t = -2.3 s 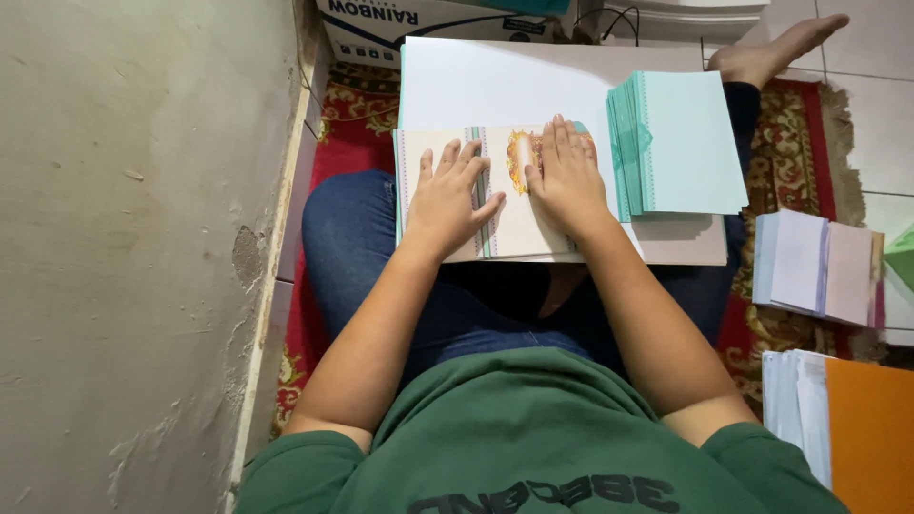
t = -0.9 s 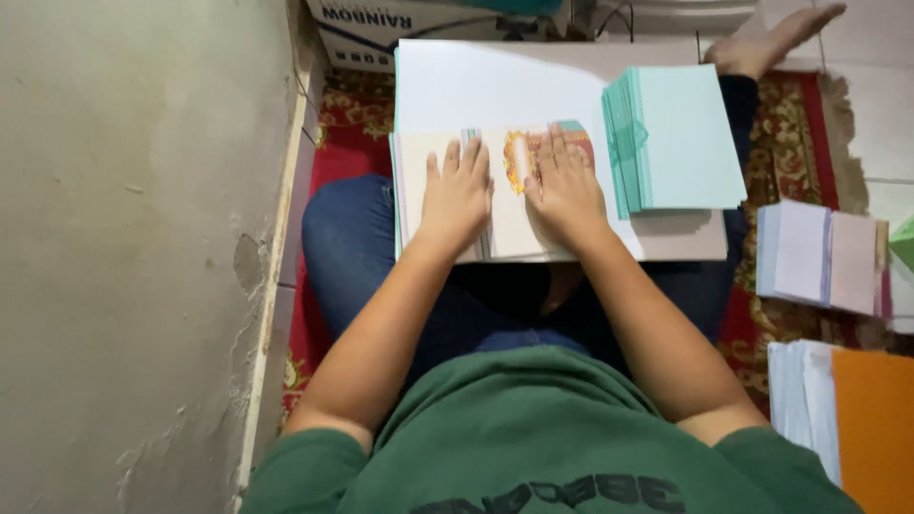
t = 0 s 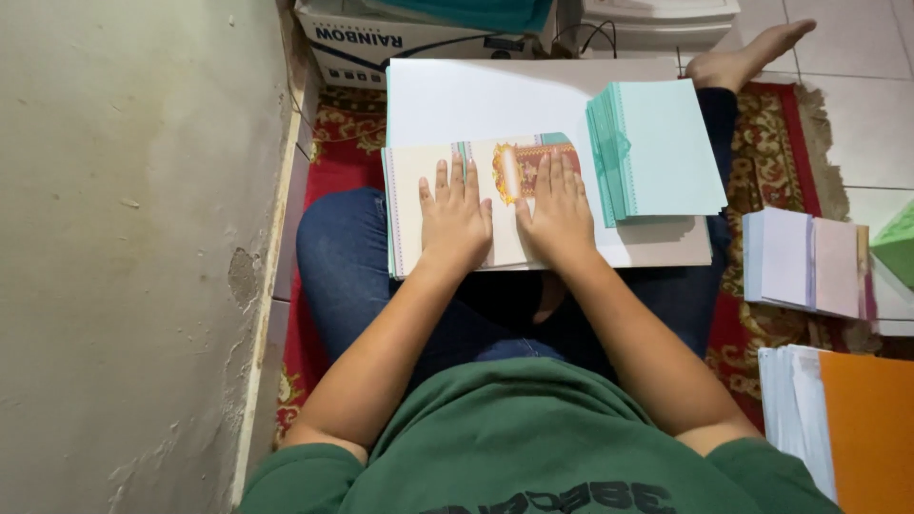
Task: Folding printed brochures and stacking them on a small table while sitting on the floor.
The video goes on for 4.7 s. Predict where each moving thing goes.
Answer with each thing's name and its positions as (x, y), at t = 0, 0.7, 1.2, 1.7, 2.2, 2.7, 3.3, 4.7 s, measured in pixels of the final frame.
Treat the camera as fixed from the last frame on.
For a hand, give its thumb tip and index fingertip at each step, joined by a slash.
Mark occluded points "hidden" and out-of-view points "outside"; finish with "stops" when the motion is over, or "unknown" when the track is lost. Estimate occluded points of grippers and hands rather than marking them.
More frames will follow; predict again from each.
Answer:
cream and teal brochure with gold emblem: (668, 147) (668, 147) (668, 147) (668, 147) (667, 150) (687, 85) (481, 208) (486, 209)
left hand: (489, 203)/(471, 164) (488, 205)/(471, 167) (498, 179)/(479, 145) (503, 216)/(494, 173) (506, 215)/(495, 178) (470, 200)/(471, 166) (480, 217)/(478, 183) (478, 217)/(472, 184)
right hand: (520, 202)/(545, 161) (521, 201)/(544, 162) (516, 183)/(539, 145) (551, 176)/(556, 150) (627, 173)/(651, 156) (774, 145)/(760, 140) (563, 213)/(557, 184) (551, 240)/(569, 178)

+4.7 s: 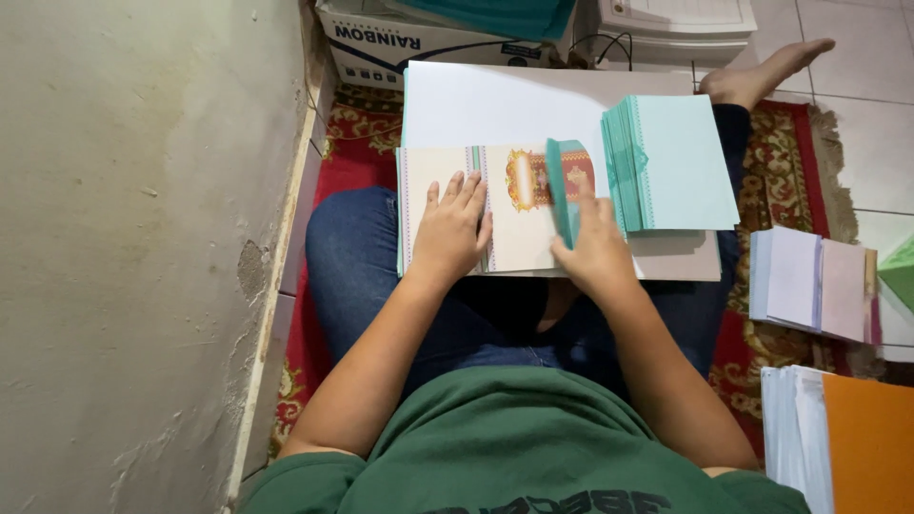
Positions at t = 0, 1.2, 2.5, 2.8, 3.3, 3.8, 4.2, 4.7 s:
left hand: (488, 215)/(484, 182) (487, 216)/(481, 181) (489, 215)/(483, 178) (487, 213)/(481, 178) (512, 187)/(490, 149) (512, 213)/(502, 174) (512, 215)/(503, 177) (511, 184)/(492, 150)
right hand: (561, 241)/(582, 180) (520, 179)/(540, 146) (507, 184)/(516, 149) (525, 204)/(543, 165) (528, 202)/(546, 160) (527, 183)/(540, 147) (528, 188)/(545, 152) (529, 225)/(547, 179)

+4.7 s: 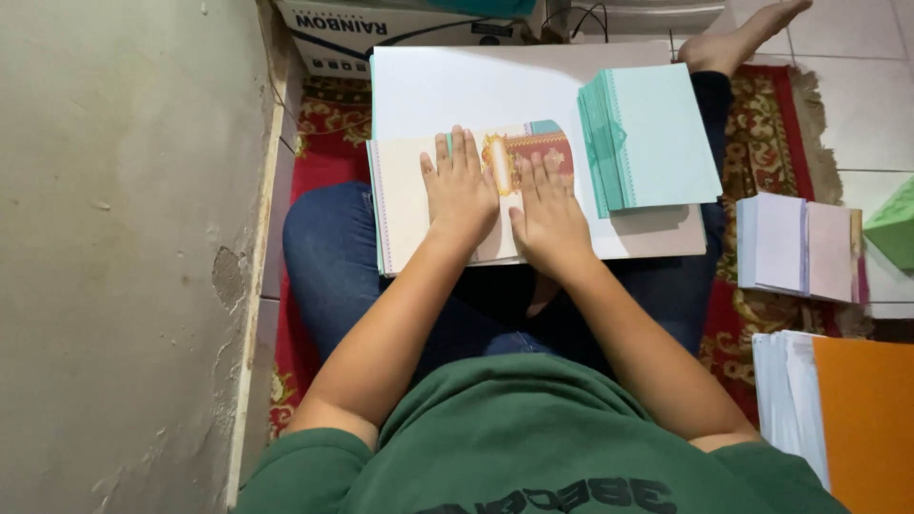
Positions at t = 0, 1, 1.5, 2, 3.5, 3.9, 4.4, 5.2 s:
cream and teal brochure with gold emblem: (661, 136) (661, 136) (661, 136) (660, 133) (470, 191) (469, 191) (470, 192) (476, 193)
left hand: (489, 172)/(468, 137) (497, 205)/(489, 164) (482, 190)/(474, 152) (462, 177)/(469, 159) (467, 195)/(459, 162) (465, 193)/(457, 160) (465, 194)/(457, 159) (479, 201)/(455, 161)
right hand: (511, 212)/(526, 164) (513, 200)/(527, 155) (605, 129)/(625, 123) (653, 146)/(653, 149) (556, 191)/(549, 166) (556, 191)/(548, 168) (515, 209)/(549, 158) (515, 204)/(515, 164)

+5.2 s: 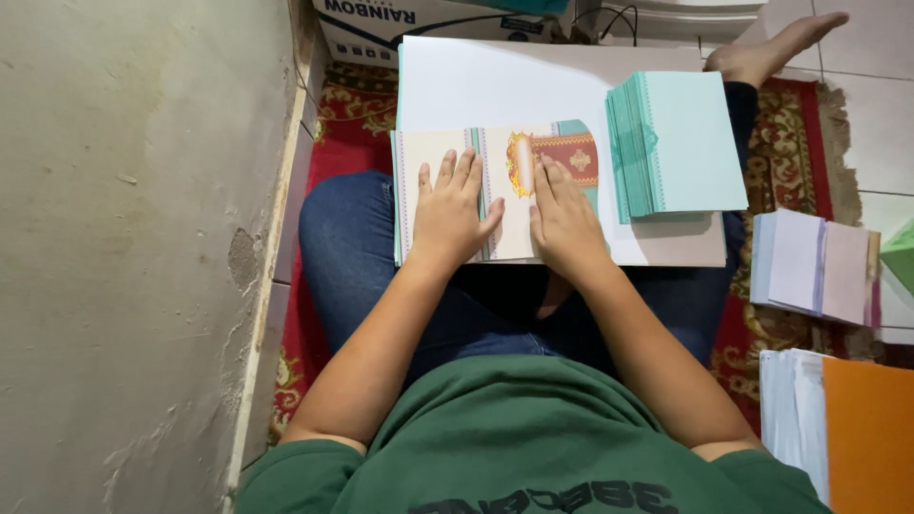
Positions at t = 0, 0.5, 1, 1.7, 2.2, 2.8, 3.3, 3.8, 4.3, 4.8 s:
stack of cream and teal brochures: hidden hidden hidden hidden hidden (493, 190) (528, 171) (519, 181) (510, 175) (496, 197)
left hand: (500, 201)/(478, 159) (503, 199)/(478, 158) (505, 195)/(481, 156) (501, 174)/(484, 140) (484, 176)/(488, 152) (403, 155)/(400, 142) (405, 153)/(396, 140) (420, 162)/(412, 131) (417, 170)/(410, 174) (412, 197)/(392, 183)
right hand: (536, 207)/(539, 167) (533, 178)/(549, 140) (531, 160)/(552, 125) (531, 221)/(546, 171) (525, 168)/(547, 132) (543, 179)/(583, 137) (641, 165)/(650, 139) (616, 180)/(627, 126) (581, 176)/(590, 155) (565, 192)/(588, 159)

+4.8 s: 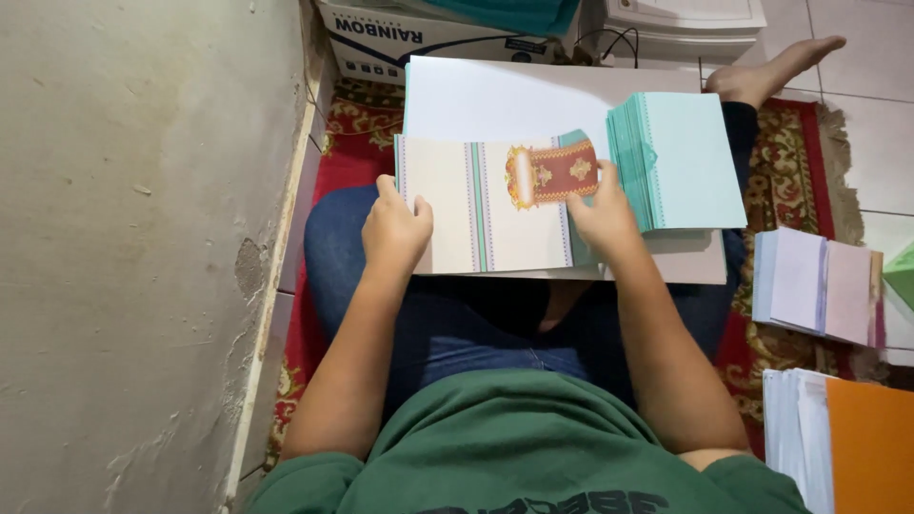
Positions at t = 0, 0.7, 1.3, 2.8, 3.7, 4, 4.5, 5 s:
cream and teal brochure with gold emblem: (691, 160) (691, 160) (691, 160) (768, 81) (495, 187) stops
left hand: (418, 202)/(398, 189) (492, 203)/(486, 173) (500, 201)/(494, 163) (474, 197)/(472, 158) (496, 200)/(495, 157) (499, 202)/(494, 165) stops
right hand: (569, 200)/(592, 167) (526, 216)/(544, 175) (522, 201)/(547, 162) (856, 157)/(856, 143) (582, 203)/(580, 177) (581, 205)/(578, 176) (580, 200)/(576, 170) (578, 200)/(577, 168)

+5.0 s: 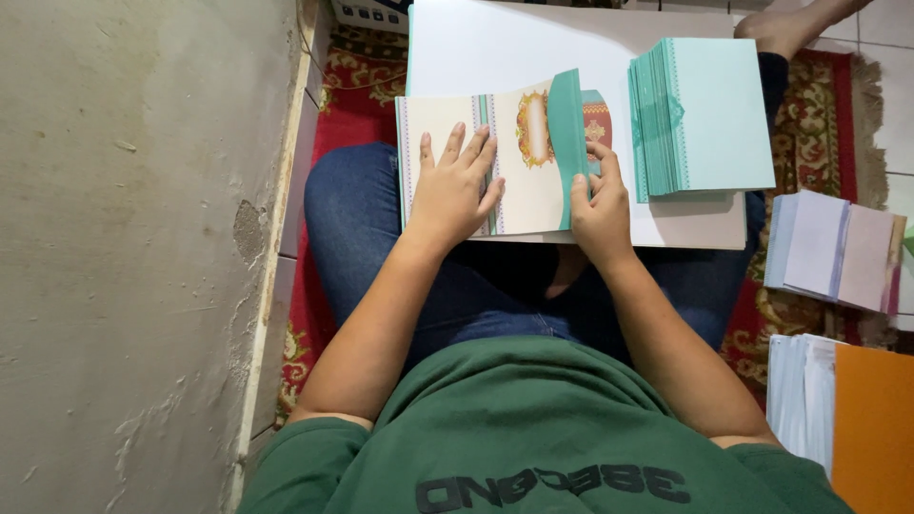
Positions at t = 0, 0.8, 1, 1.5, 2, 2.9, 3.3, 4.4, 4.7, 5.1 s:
left hand: (503, 179)/(495, 140) (503, 183)/(493, 141) (502, 184)/(493, 141) (505, 190)/(496, 142) (513, 190)/(500, 143) (515, 191)/(501, 144) (517, 188)/(501, 144) (511, 146)/(486, 109) (509, 174)/(493, 132) (508, 173)/(493, 131)
right hand: (584, 174)/(584, 140) (612, 207)/(606, 148) (591, 202)/(589, 175) (560, 186)/(574, 161) (551, 158)/(567, 136) (539, 183)/(558, 136) (536, 150)/(556, 108) (532, 146)/(555, 106) (532, 144)/(554, 103) (531, 151)/(554, 112)

